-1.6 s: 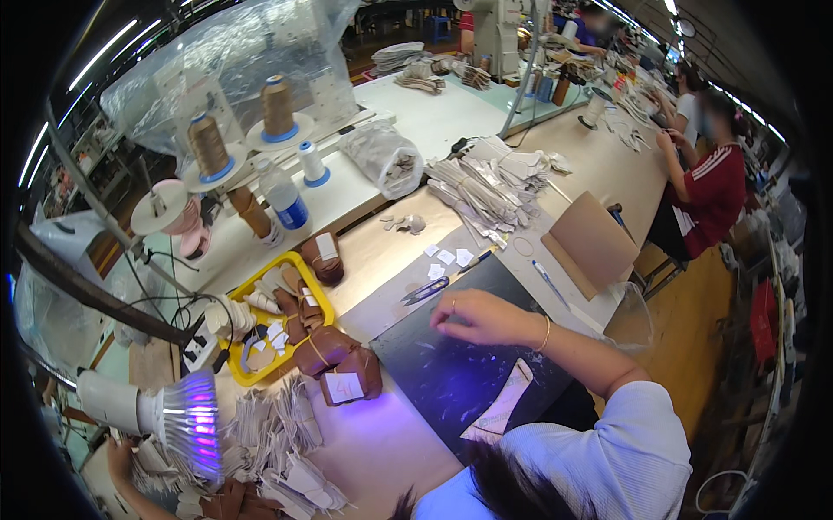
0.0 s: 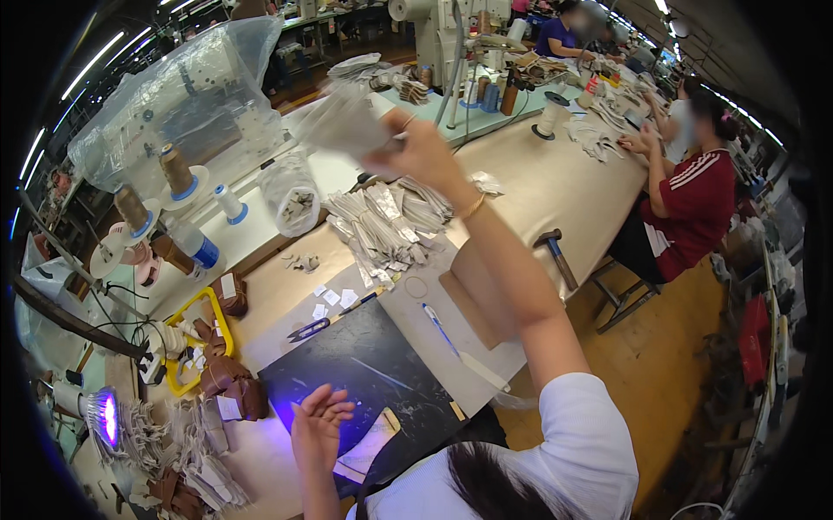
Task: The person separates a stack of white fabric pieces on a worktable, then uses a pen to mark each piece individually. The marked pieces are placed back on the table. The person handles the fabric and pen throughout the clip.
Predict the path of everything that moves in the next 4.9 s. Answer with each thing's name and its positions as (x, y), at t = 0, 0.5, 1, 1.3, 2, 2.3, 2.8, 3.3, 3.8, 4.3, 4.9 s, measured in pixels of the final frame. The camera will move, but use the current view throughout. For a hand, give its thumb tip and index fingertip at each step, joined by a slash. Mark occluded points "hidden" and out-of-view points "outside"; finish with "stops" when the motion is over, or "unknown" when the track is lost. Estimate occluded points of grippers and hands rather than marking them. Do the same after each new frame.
stack of white fabric pieces: (341, 123) (346, 414) (341, 412) (365, 433) (348, 415) (352, 406) (357, 403) (357, 405) (320, 424) (300, 447) (323, 424)
rubber band: hidden hidden (351, 400) (333, 375) (441, 309) (429, 311) (408, 315) stops
thin stack of shiny white fabric pieces: hidden hidden hidden hidden hidden hidden (347, 400) (349, 411) (353, 465) (288, 397) (288, 397)
left hand: (298, 404)/(330, 387) (347, 426)/(340, 389) (354, 427)/(343, 396) (363, 464)/(349, 396) (339, 421)/(348, 399) (360, 423)/(350, 395) (363, 423)/(359, 399) (340, 421)/(355, 397) (322, 434)/(320, 415) (304, 456)/(297, 436) (332, 438)/(317, 417)
right hand: (380, 166)/(390, 140) (353, 420)/(342, 408) (347, 403)/(357, 402) (330, 352)/(339, 340) (426, 294)/(426, 289) (392, 319)/(393, 309) (362, 394)/(360, 385) (370, 403)/(362, 397) (388, 470)/(385, 467) (318, 366)/(313, 353) (332, 391)/(334, 379)

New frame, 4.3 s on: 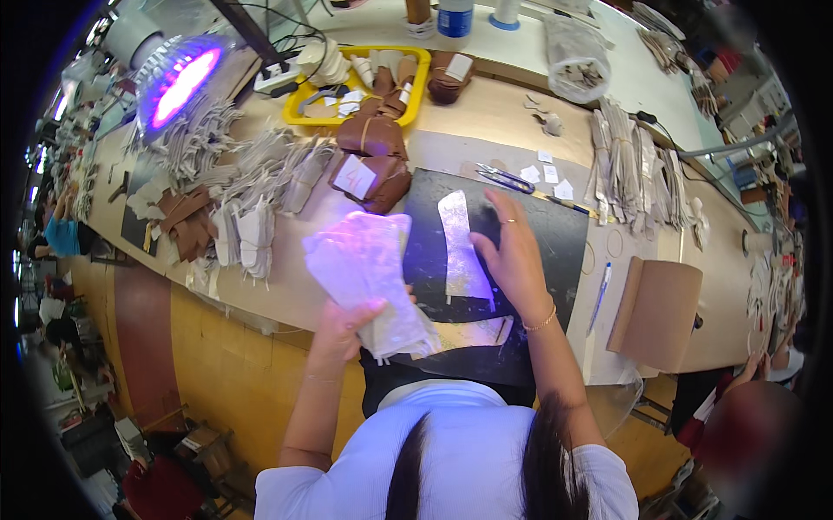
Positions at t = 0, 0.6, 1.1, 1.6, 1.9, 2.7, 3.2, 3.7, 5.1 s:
stack of white fabric pieces: (368, 279) (418, 278) (370, 280) (430, 287) (442, 286) (360, 293) (406, 295) (421, 290) (403, 293)
shiny white fabric piece: hidden (495, 294) (523, 273) (496, 249) (496, 249) (496, 249) hidden hidden hidden
left hand: (379, 302)/(379, 268) (432, 308)/(423, 267) (364, 294)/(383, 264) (446, 322)/(455, 288) (445, 332)/(458, 307) (356, 299)/(370, 281) (404, 312)/(425, 290) (422, 345)/(434, 329) (392, 314)/(409, 297)
right hand: (478, 223)/(487, 207) (509, 277)/(517, 266) (520, 239)/(524, 230) (432, 301)/(437, 263) (434, 315)/(444, 287) (500, 255)/(497, 229) (429, 302)/(426, 277) (416, 332)/(426, 314) (443, 351)/(447, 335)

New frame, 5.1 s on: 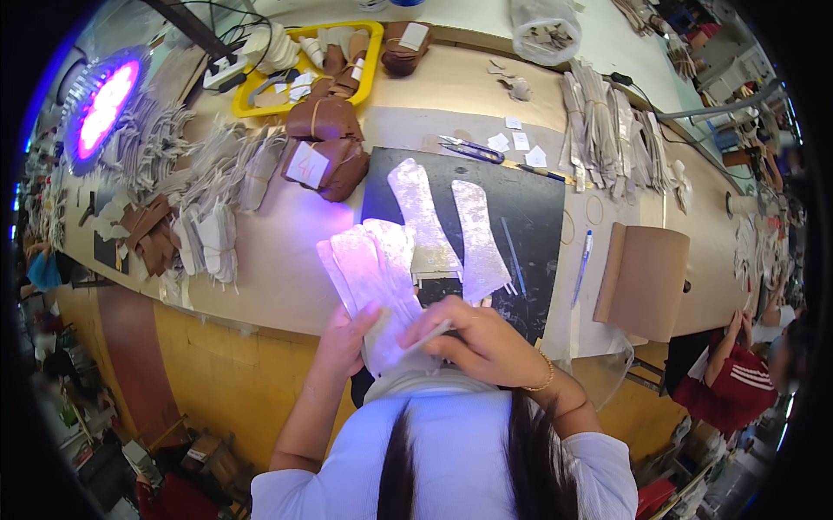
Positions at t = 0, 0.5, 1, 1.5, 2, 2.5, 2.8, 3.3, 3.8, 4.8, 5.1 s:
stack of white fabric pieces: (375, 279) (355, 302) (382, 287) (371, 291) (396, 304) (367, 294) (360, 300) (380, 295) (386, 293) (371, 286) (391, 288)
left hand: (365, 304)/(382, 283) (347, 318)/(361, 298) (348, 310)/(374, 293) (368, 303)/(378, 281) (401, 320)/(412, 293) (367, 301)/(375, 282) (355, 312)/(366, 294) (369, 301)/(394, 284) (374, 303)/(398, 285) (366, 291)/(374, 271) (363, 288)/(389, 276)
right hand: (420, 344)/(423, 326) (419, 193)/(422, 162) (393, 320)/(380, 295) (509, 255)/(511, 225) (407, 281)/(396, 248) (467, 284)/(481, 268) (416, 178)/(421, 144) (396, 290)/(389, 246) (401, 300)/(398, 266) (487, 258)/(503, 218) (415, 287)/(428, 255)

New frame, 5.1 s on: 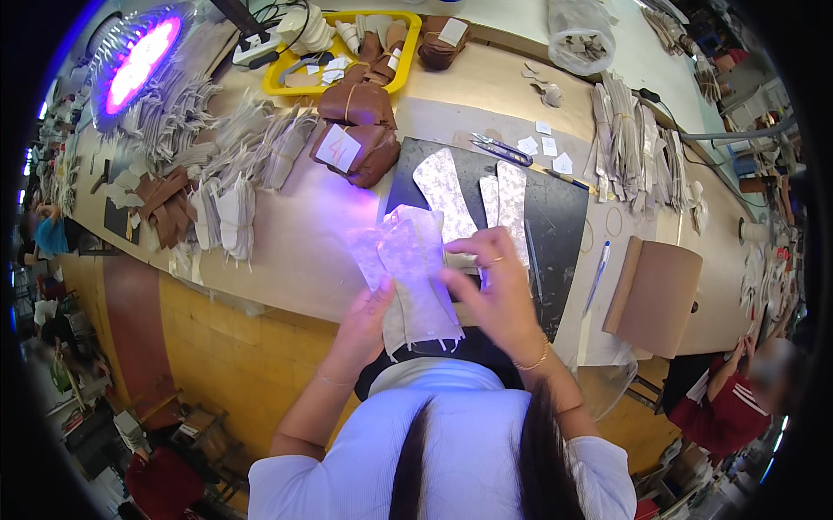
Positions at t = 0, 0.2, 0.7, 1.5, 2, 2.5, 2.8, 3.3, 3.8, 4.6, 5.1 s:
stack of white fabric pieces: (411, 279) (407, 277) (365, 278) (378, 272) (412, 274) (408, 297) (424, 277) (385, 247) (414, 277) (433, 282) (399, 256)
left hand: (384, 277)/(410, 267) (390, 279)/(413, 267) (378, 293)/(371, 266) (372, 273)/(386, 254) (385, 272)/(415, 253) (385, 273)/(396, 253) (381, 272)/(403, 249) (384, 271)/(387, 254) (402, 281)/(412, 260) (426, 297)/(433, 262) (395, 273)/(398, 246)
right hand: (438, 280)/(454, 249) (414, 290)/(434, 268) (450, 227)/(469, 217) (518, 233)/(529, 228) (424, 282)/(428, 253) (409, 277)/(415, 244) (408, 288)/(420, 266) (435, 363)/(417, 350) (519, 204)/(531, 184) (438, 269)/(455, 255) (436, 348)/(441, 344)

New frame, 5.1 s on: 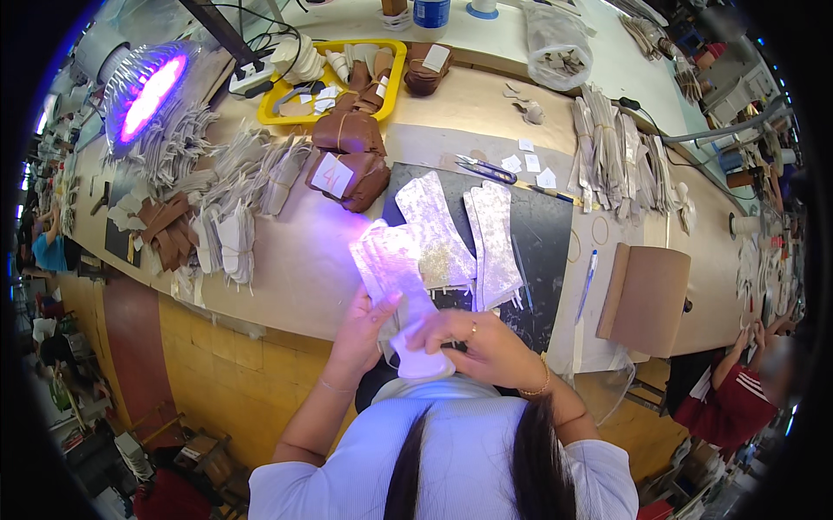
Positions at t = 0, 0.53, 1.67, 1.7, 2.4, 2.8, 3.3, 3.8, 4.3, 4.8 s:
stack of white fabric pieces: (393, 276) (371, 294) (409, 316) (409, 314) (396, 295) (410, 296) (367, 293) (375, 292) (388, 296) (321, 284)
left hand: (390, 292)/(392, 267) (373, 311)/(374, 286) (391, 322)/(401, 303) (389, 320)/(400, 302) (384, 295)/(396, 276) (414, 322)/(413, 285) (370, 313)/(365, 276) (378, 306)/(378, 278) (376, 298)/(388, 273) (317, 260)/(326, 245)
right hand: (430, 361)/(435, 356) (418, 229)/(424, 196) (415, 312)/(426, 290) (415, 314)/(427, 292) (508, 236)/(518, 216) (412, 300)/(426, 280) (432, 208)/(451, 185) (420, 270)/(427, 261) (490, 238)/(506, 212) (427, 200)/(439, 193)

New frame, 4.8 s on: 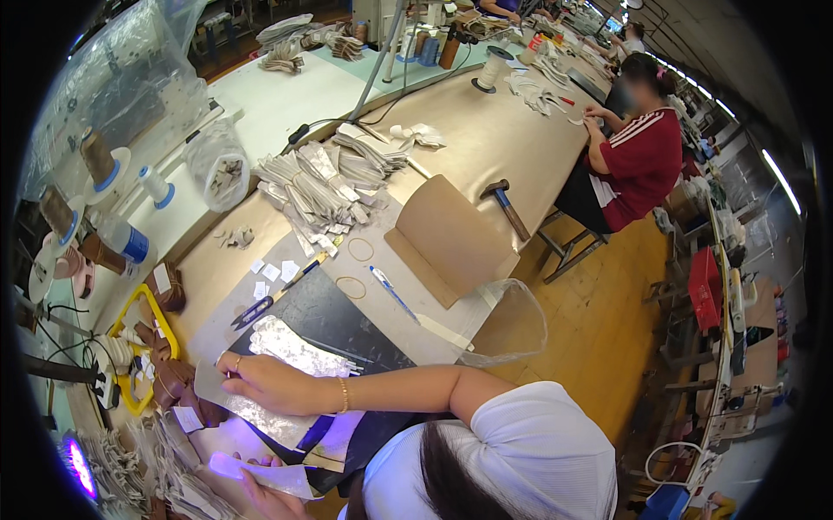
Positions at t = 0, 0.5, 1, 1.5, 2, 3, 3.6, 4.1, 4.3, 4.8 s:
stack of white fabric pieces: (267, 476) (272, 444) hidden hidden hidden hidden hidden hidden hidden hidden
thin stack of shiny white fabric pieces: (267, 409) (267, 409) (265, 394) (256, 385) (254, 385) (250, 393) (278, 426) (307, 435) (307, 435) (313, 441)
left hand: (246, 466)/(243, 451) (278, 451)/(264, 441) (230, 420)/(239, 406) (239, 382)/(241, 386) (245, 370)/(239, 362) (265, 412)/(235, 402) (264, 419)/(289, 394) (285, 427)/(319, 401) (295, 430)/(329, 406) (275, 423)/(317, 395)
right hand: (225, 389)/(229, 376) (295, 454)/(272, 427) (314, 370)/(299, 334) (310, 394)/(292, 372) (309, 397)/(290, 372) (302, 373)/(288, 350) (279, 393)/(270, 375) (300, 401)/(302, 385) (296, 397)/(292, 381) (316, 418)/(281, 396)

